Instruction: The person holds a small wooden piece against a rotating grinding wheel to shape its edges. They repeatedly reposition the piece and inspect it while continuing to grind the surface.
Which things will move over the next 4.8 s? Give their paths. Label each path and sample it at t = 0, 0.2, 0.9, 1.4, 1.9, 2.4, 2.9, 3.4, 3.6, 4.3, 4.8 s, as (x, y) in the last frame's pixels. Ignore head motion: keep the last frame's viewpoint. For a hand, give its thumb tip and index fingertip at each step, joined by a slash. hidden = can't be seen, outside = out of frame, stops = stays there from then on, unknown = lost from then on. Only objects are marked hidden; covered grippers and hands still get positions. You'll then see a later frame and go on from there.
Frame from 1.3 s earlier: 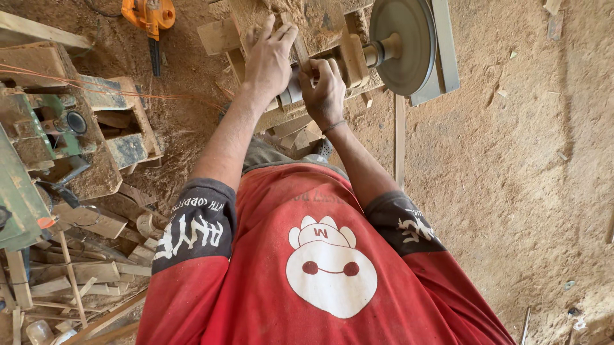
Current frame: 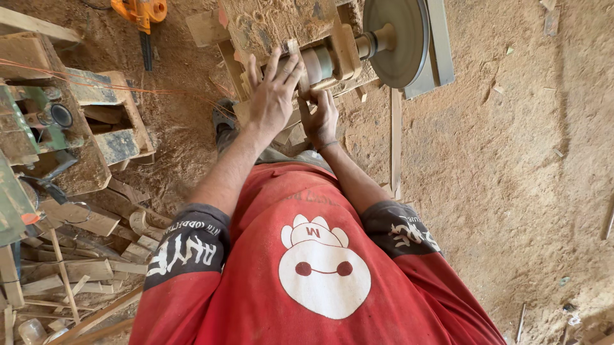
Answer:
small curved wooden piece: (300, 79) (303, 81) (301, 66) (293, 52) (294, 68) (293, 75) (300, 83) (305, 100) (322, 105) (310, 92) (308, 86)
left hand: (287, 81)/(301, 62) (287, 87)/(303, 67) (288, 75)/(299, 49) (275, 58)/(285, 28) (276, 75)/(289, 48) (272, 87)/(288, 60) (281, 96)/(299, 71) (292, 114)/(304, 86) (299, 115)/(293, 93) (309, 89)/(303, 68) (302, 74)/(292, 56)
right hand: (298, 94)/(307, 91) (300, 97)/(309, 95) (301, 90)/(309, 86) (296, 74)/(302, 69) (294, 92)/(302, 88) (293, 98)/(301, 94) (295, 97)/(304, 95) (302, 112)/(310, 109) (327, 126)/(327, 120) (324, 133)/(320, 106) (312, 115)/(315, 101)

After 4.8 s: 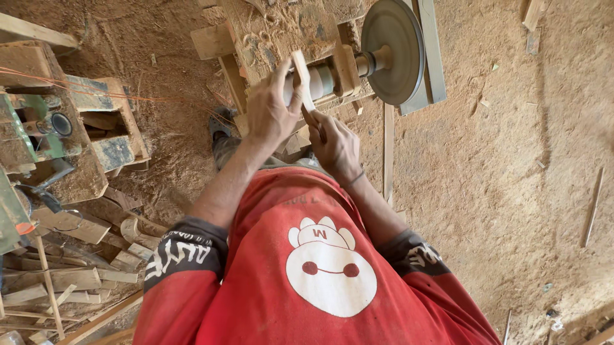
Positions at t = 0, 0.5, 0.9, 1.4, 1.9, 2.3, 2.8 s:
small curved wooden piece: (307, 98) (299, 78) (302, 77) (303, 84) (303, 96) (305, 108) (306, 117)
left hand: (301, 86)/(292, 69) (277, 74)/(299, 53) (305, 97)/(302, 53) (284, 76)/(300, 62) (279, 87)/(297, 76) (285, 101)/(300, 90) (287, 115)/(303, 100)
right hand: (311, 126)/(315, 113) (302, 100)/(308, 102) (304, 101)/(308, 100) (307, 108)/(312, 107) (309, 116)/(314, 117) (312, 130)/(317, 130) (309, 140)/(308, 130)

